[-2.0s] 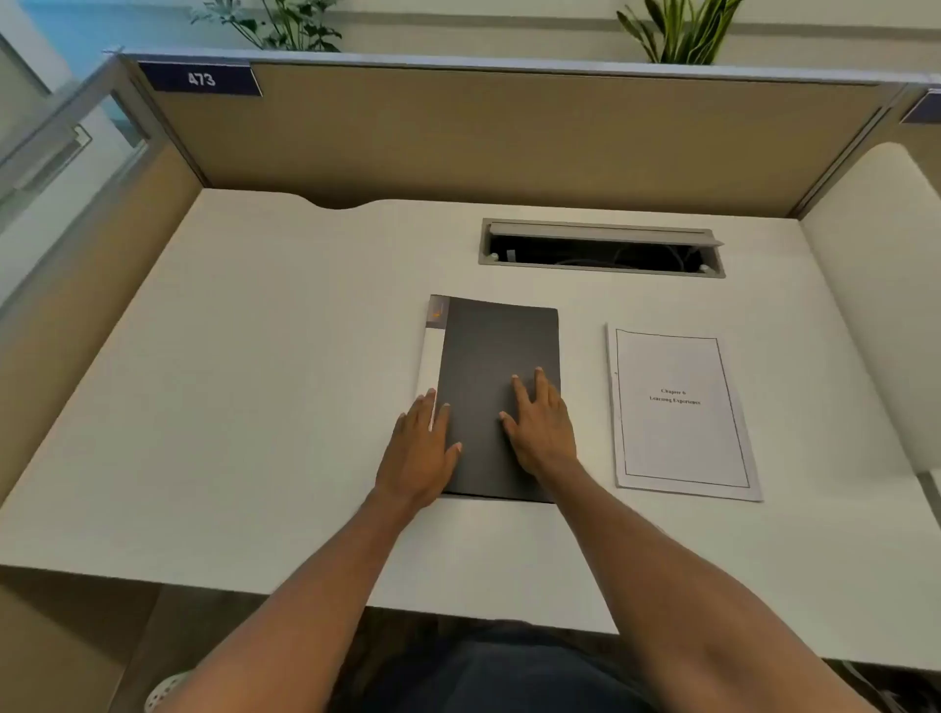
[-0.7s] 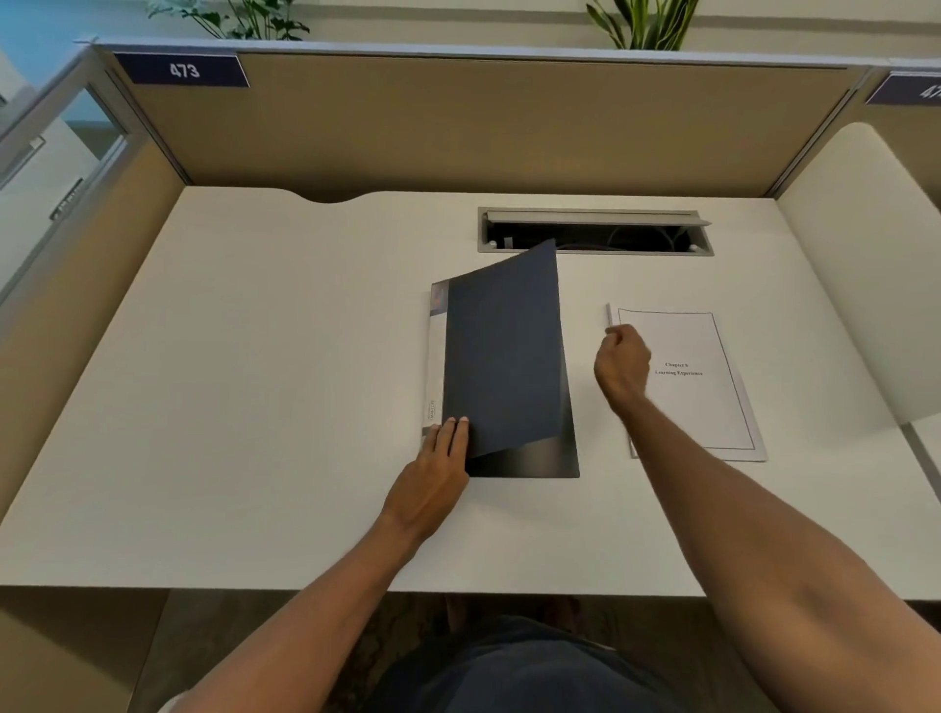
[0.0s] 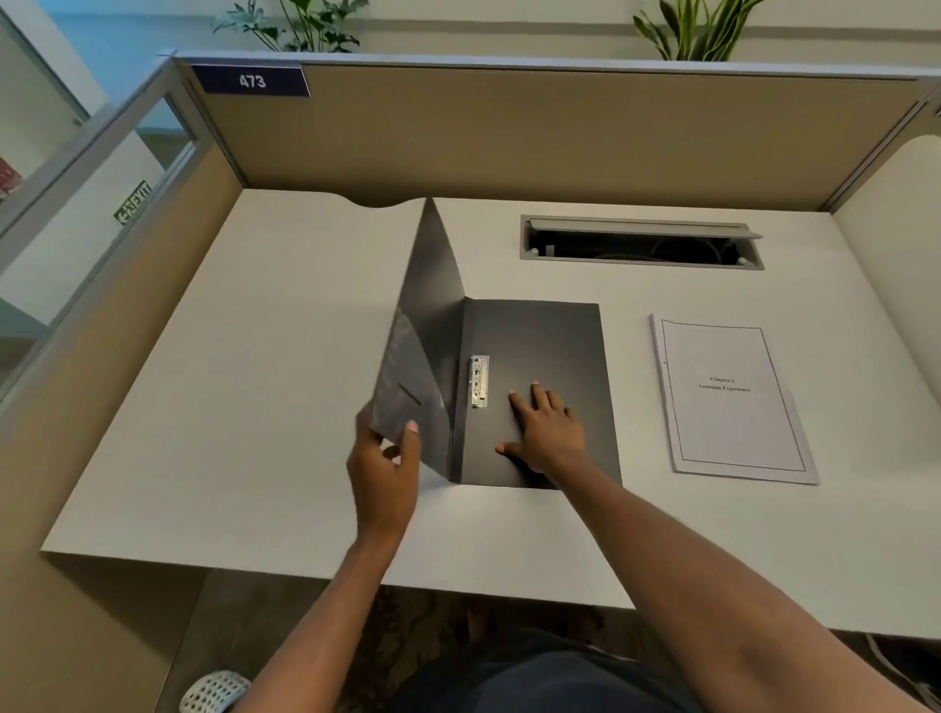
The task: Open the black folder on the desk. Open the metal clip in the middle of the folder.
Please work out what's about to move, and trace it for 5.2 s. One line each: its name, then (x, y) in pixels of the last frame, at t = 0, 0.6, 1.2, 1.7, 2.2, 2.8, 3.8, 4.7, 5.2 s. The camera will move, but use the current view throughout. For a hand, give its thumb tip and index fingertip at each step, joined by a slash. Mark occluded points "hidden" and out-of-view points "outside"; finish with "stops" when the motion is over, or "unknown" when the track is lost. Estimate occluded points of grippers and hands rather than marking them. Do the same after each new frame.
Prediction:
black clip folder: (493, 382) (463, 386) (464, 387) (467, 390) (465, 390) stops
left hand: (411, 424)/(388, 398) (322, 428)/(306, 403) (408, 429)/(394, 397) (489, 422)/(445, 379) (488, 425)/(447, 382) (487, 427)/(447, 384) (488, 430)/(447, 384) (486, 428)/(444, 382) (489, 423)/(450, 382)
right hand: (496, 444)/(515, 388) (501, 445)/(518, 388) (500, 444)/(518, 388) (494, 428)/(514, 395) (477, 394)/(508, 369) (475, 394)/(508, 364) (484, 334)/(483, 338) (490, 335)/(489, 330) (543, 358)/(544, 349)

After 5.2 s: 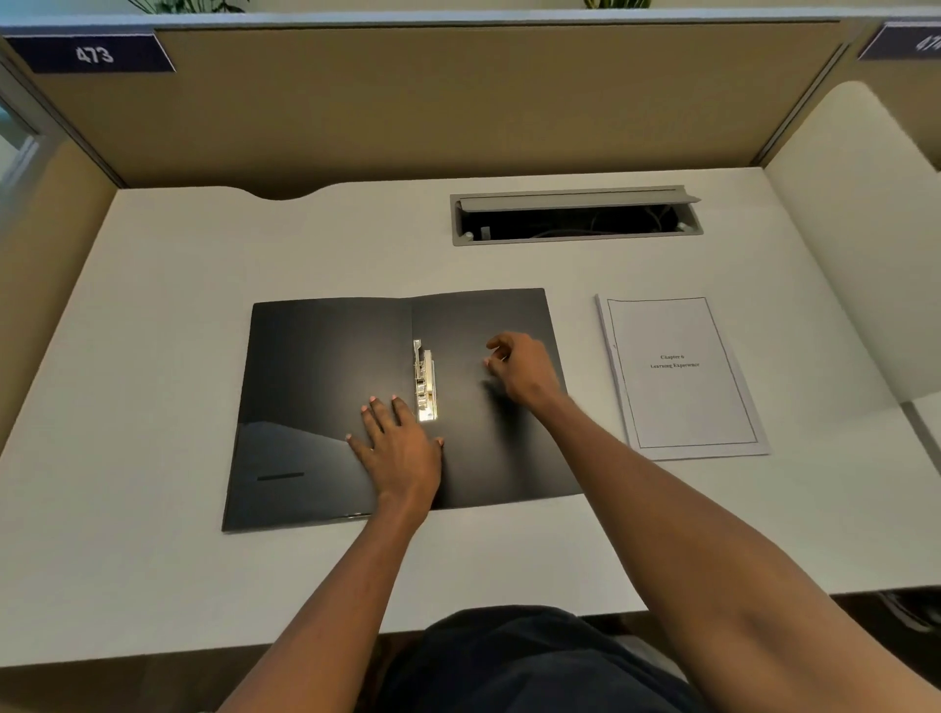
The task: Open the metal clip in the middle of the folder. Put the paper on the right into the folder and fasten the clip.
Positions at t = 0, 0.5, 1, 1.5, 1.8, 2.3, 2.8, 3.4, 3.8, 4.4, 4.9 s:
white printed paper stack: (678, 372) (678, 372) (682, 375) (680, 372) (683, 375) (677, 375) (676, 371) (609, 367) (549, 384) (505, 389) (497, 389)
left hand: (441, 437)/(392, 397) (568, 398)/(538, 367) (640, 391)/(615, 382) (655, 389)/(633, 390) (647, 388)/(647, 386) (640, 390)/(632, 387) (632, 393)/(621, 387) (550, 394)/(541, 388) (420, 395)/(416, 371) (427, 435)/(406, 376) (427, 434)/(407, 377)
right hand: (491, 359)/(492, 347) (613, 362)/(613, 354) (733, 356)/(744, 345) (719, 378)/(744, 369) (715, 385)/(743, 369) (716, 384)/(746, 366) (732, 371)/(754, 360) (674, 370)/(674, 383) (606, 388)/(605, 385) (556, 391)/(555, 389) (545, 389)/(547, 392)

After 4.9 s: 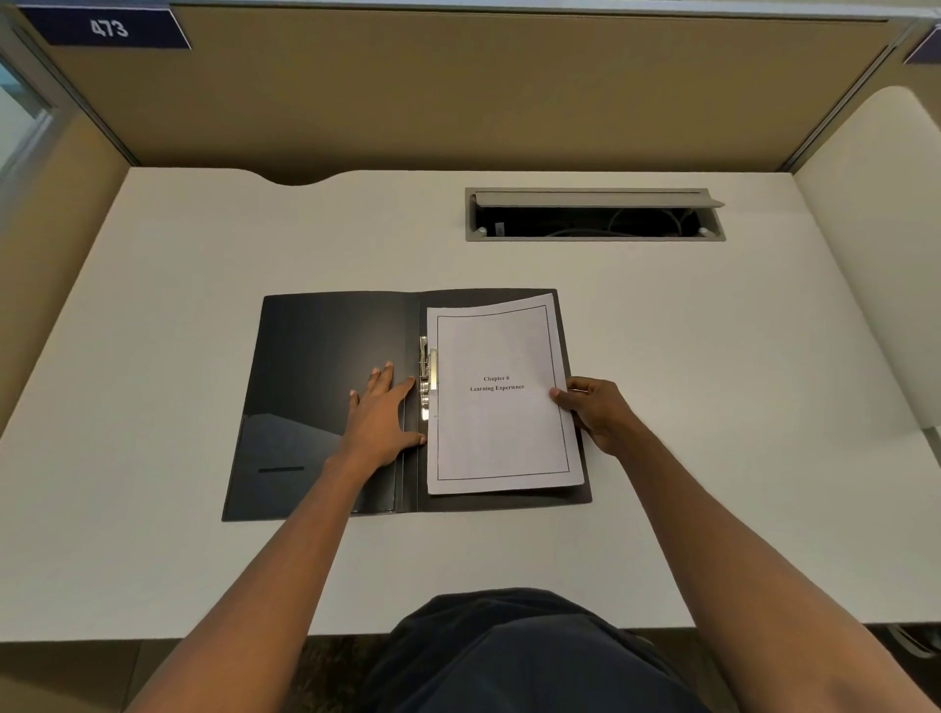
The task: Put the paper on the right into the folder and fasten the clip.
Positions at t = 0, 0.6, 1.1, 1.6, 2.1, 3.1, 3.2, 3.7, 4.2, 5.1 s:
left hand: (426, 434)/(408, 374) (399, 365)/(401, 343) (420, 315)/(416, 326) (425, 312)/(431, 308) (459, 298)/(465, 297) (435, 291)/(442, 294) (426, 294)/(433, 303) (426, 305)/(432, 303) (425, 314)/(420, 307) (415, 346)/(410, 349)
right hand: (548, 394)/(551, 397) (548, 389)/(572, 397) (557, 400)/(569, 390) (562, 404)/(562, 406) (520, 500)/(512, 499) (559, 413)/(557, 409) (568, 388)/(576, 376) (552, 392)/(562, 373) (542, 404)/(557, 366) (543, 401)/(556, 370)

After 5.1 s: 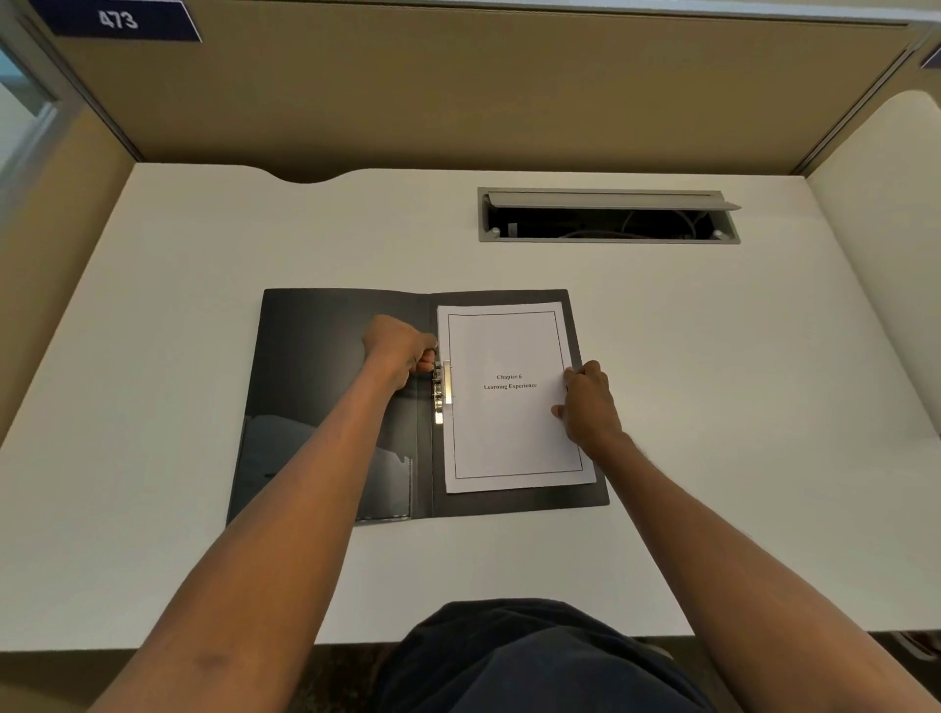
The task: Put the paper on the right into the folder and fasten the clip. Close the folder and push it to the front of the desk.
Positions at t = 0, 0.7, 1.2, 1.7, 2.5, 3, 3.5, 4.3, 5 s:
black clip folder: (422, 401) (422, 403) (425, 403) (425, 403) (424, 402) (422, 403) (427, 399) (429, 406) (523, 402)
left hand: (431, 348)/(426, 351) (432, 405)/(429, 402) (439, 413)/(425, 421) (442, 414)/(426, 424) (436, 417)/(428, 420) (404, 405)/(409, 412) (292, 391)/(260, 378) (276, 320)/(284, 322) (502, 364)/(500, 316)
right hand: (560, 405)/(572, 373) (558, 405)/(571, 382) (559, 403)/(570, 380) (559, 404)/(571, 381) (558, 408)/(571, 388) (508, 426)/(516, 389) (468, 464)/(478, 418) (445, 437)/(459, 403) (537, 354)/(539, 307)

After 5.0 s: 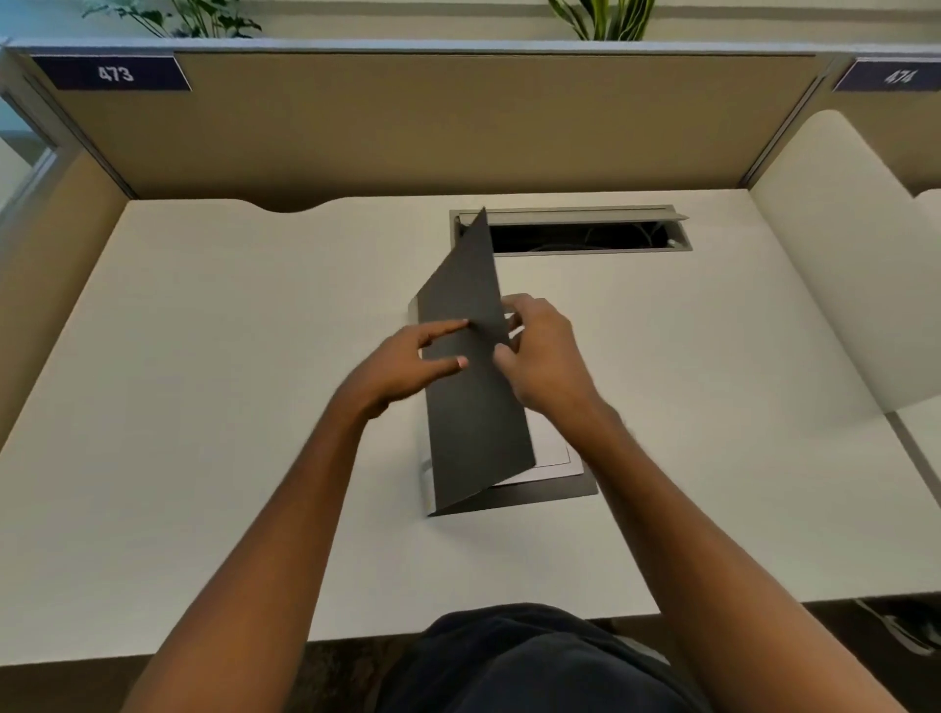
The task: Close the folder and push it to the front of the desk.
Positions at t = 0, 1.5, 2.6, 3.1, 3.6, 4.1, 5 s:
black clip folder: (488, 390) (508, 401) (513, 399) (463, 399) (393, 341) (373, 278) (371, 272)
left hand: (468, 356)/(465, 315) (460, 410)/(435, 379) (444, 402)/(432, 387) (395, 398)/(388, 390) (338, 339)/(325, 330) (326, 277)/(310, 273) (322, 271)/(303, 267)
right hand: (496, 343)/(496, 301) (527, 438)/(541, 397) (561, 402)/(589, 378) (504, 408)/(529, 379) (429, 351)/(456, 325) (404, 291)/(432, 266) (405, 279)/(428, 259)

